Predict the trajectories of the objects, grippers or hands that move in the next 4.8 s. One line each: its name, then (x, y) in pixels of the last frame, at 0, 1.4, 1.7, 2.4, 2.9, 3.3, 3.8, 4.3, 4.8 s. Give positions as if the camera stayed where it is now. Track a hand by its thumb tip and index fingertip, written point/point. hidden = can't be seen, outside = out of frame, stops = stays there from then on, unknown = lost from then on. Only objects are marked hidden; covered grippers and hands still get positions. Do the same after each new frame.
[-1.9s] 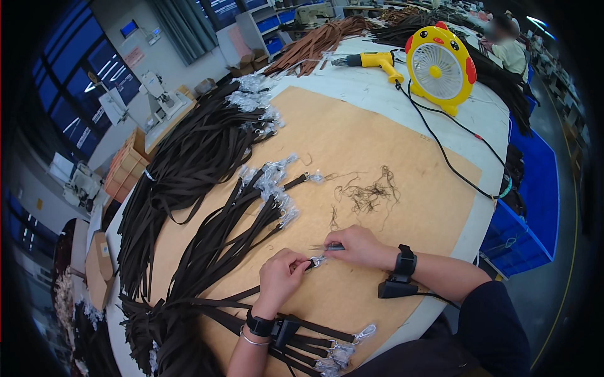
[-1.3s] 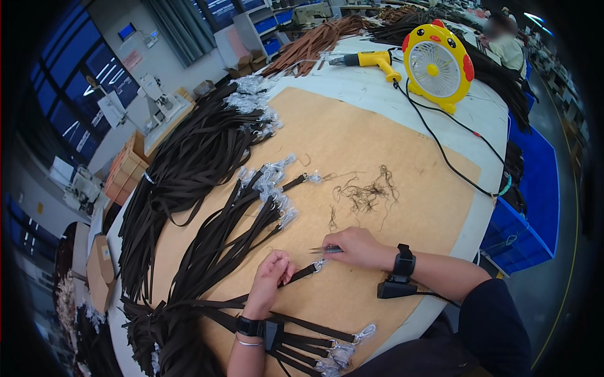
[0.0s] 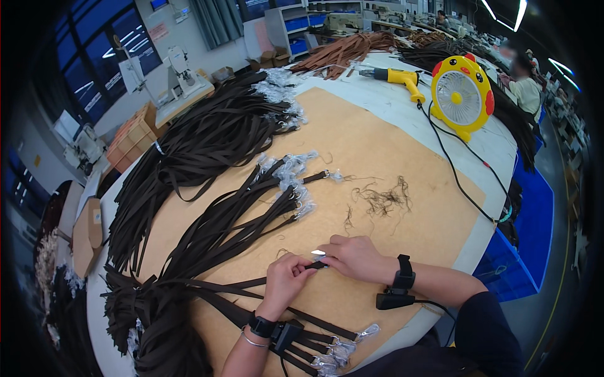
left hand: (314, 271)/(309, 264) (312, 270)/(309, 265) (308, 264)/(305, 264) (302, 262)/(298, 259) (310, 268)/(308, 260) stops
right hand: (323, 261)/(321, 251) (332, 269)/(331, 261) stops

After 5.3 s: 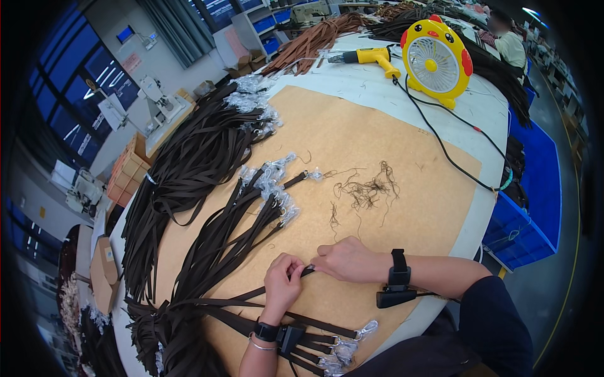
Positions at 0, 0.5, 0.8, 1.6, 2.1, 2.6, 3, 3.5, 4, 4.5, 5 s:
small metal thread snips: hidden hidden hidden (287, 294) (338, 209) (336, 224) (343, 219) (343, 216) (340, 230) (333, 248) (340, 238)
dark strap with metal clasp: (258, 292) (258, 292) (257, 293) (235, 301) (262, 293) (261, 293) (269, 325) (282, 320) stops
dark strap with metal clasp: hidden hidden hidden hidden hidden hidden hidden (233, 263) (258, 283) (262, 282) (261, 289)
left hand: (302, 268)/(300, 266) (299, 266)/(298, 265) (297, 265)/(296, 263) (274, 276)/(271, 269) (249, 283)/(248, 257) (273, 281)/(274, 277) (309, 314)/(308, 309) (275, 239)/(274, 231) (306, 257)/(305, 249) (318, 263)/(309, 253) (313, 277)/(306, 268)
right hand: (319, 270)/(320, 263) (318, 269)/(319, 262) (318, 270)/(319, 263) (292, 290)/(282, 285) (351, 217)/(344, 207) (339, 232)/(329, 222) (338, 228)/(336, 234) (341, 221)/(341, 220) (334, 235)/(332, 226) (332, 255)/(333, 245) (333, 251)/(336, 240)

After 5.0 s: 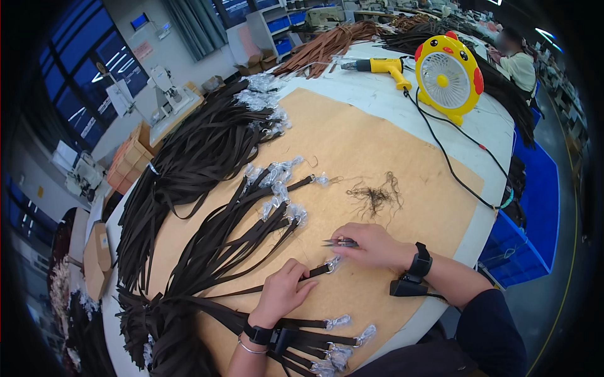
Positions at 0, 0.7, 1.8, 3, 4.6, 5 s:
small metal thread snips: (342, 243) (322, 256) (327, 244) (326, 259) (325, 265) (328, 265)
left hand: (311, 280)/(305, 271) (302, 259)/(300, 256) (317, 265)/(317, 263) (313, 264)/(311, 263) stops
right hand: (335, 255)/(337, 245) (319, 262)/(325, 256) (323, 251)/(322, 247) (335, 268)/(339, 265) (329, 273)/(334, 267) (328, 271)/(328, 264)

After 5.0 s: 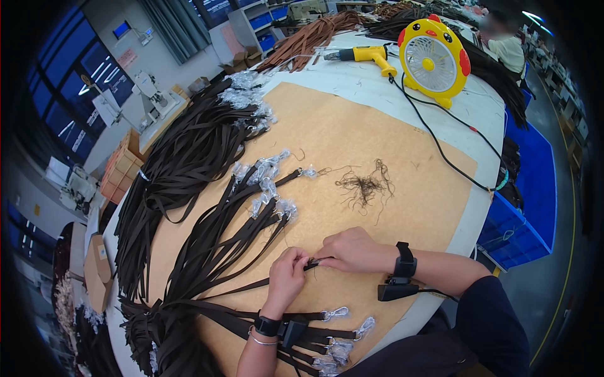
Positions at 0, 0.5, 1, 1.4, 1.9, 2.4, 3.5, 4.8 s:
small metal thread snips: (322, 259) (320, 260) (325, 243) (327, 246) (317, 253) (320, 236) (321, 260) (326, 264)
left hand: (305, 259)/(304, 259) (303, 255)/(303, 255) (284, 253)/(284, 244) (305, 267)/(298, 264) (316, 271)/(311, 263) (309, 266)/(307, 265) (309, 265)/(309, 265) (302, 261)/(303, 260)
right hand: (322, 266)/(321, 259) (322, 267)/(323, 260) (328, 253)/(329, 245) (328, 256)/(330, 244) (320, 261)/(320, 254) (315, 247)/(315, 237) (329, 271)/(333, 263) (327, 272)/(321, 266)

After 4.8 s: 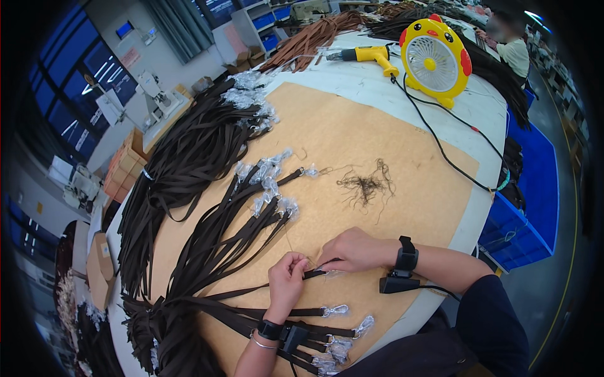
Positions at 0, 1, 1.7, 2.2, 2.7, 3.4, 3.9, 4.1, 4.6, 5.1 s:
small metal thread snips: (327, 263) (324, 234) (344, 183) (321, 231) (335, 217) (320, 255) (312, 253) (321, 246) (319, 257) (320, 258)
dark strap with metal clasp: (261, 287) (263, 282) (253, 288) (289, 310) stops
dark strap with metal clasp: hidden hidden hidden hidden (252, 277) (259, 285) stops
left hand: (303, 260)/(304, 259) (284, 262)/(281, 254) (306, 274)/(305, 265) (295, 259)/(289, 252) (301, 260)/(300, 252) (315, 271)/(307, 265) (314, 265)/(310, 263) (309, 265)/(307, 265) stops
right hand: (327, 271)/(322, 265) (317, 240)/(321, 242) (340, 188)/(331, 191) (320, 235)/(316, 239) (327, 221)/(324, 218) (324, 262)/(323, 257) (315, 258)/(314, 252) (320, 253)/(322, 245) (328, 272)/(330, 264) (329, 270)/(333, 265)

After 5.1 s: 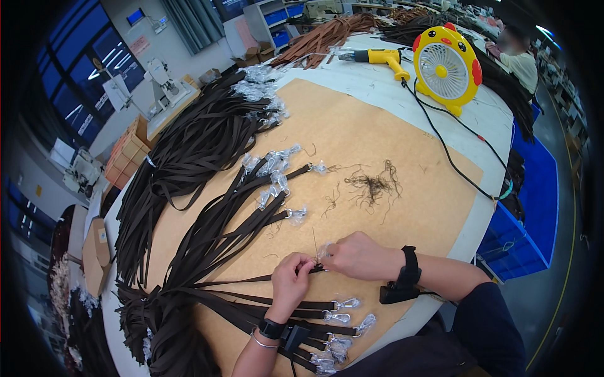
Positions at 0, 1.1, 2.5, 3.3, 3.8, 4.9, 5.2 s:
left hand: (310, 262)/(309, 262) (280, 249)/(280, 235) (305, 278)/(299, 267) (318, 279)/(313, 267) (308, 269)/(307, 267) stops
right hand: (332, 267)/(337, 263) (328, 253)/(326, 247) (326, 260)/(330, 245) (318, 270)/(323, 262) (324, 258)/(321, 250) (325, 270)/(322, 262) (323, 274)/(321, 266)

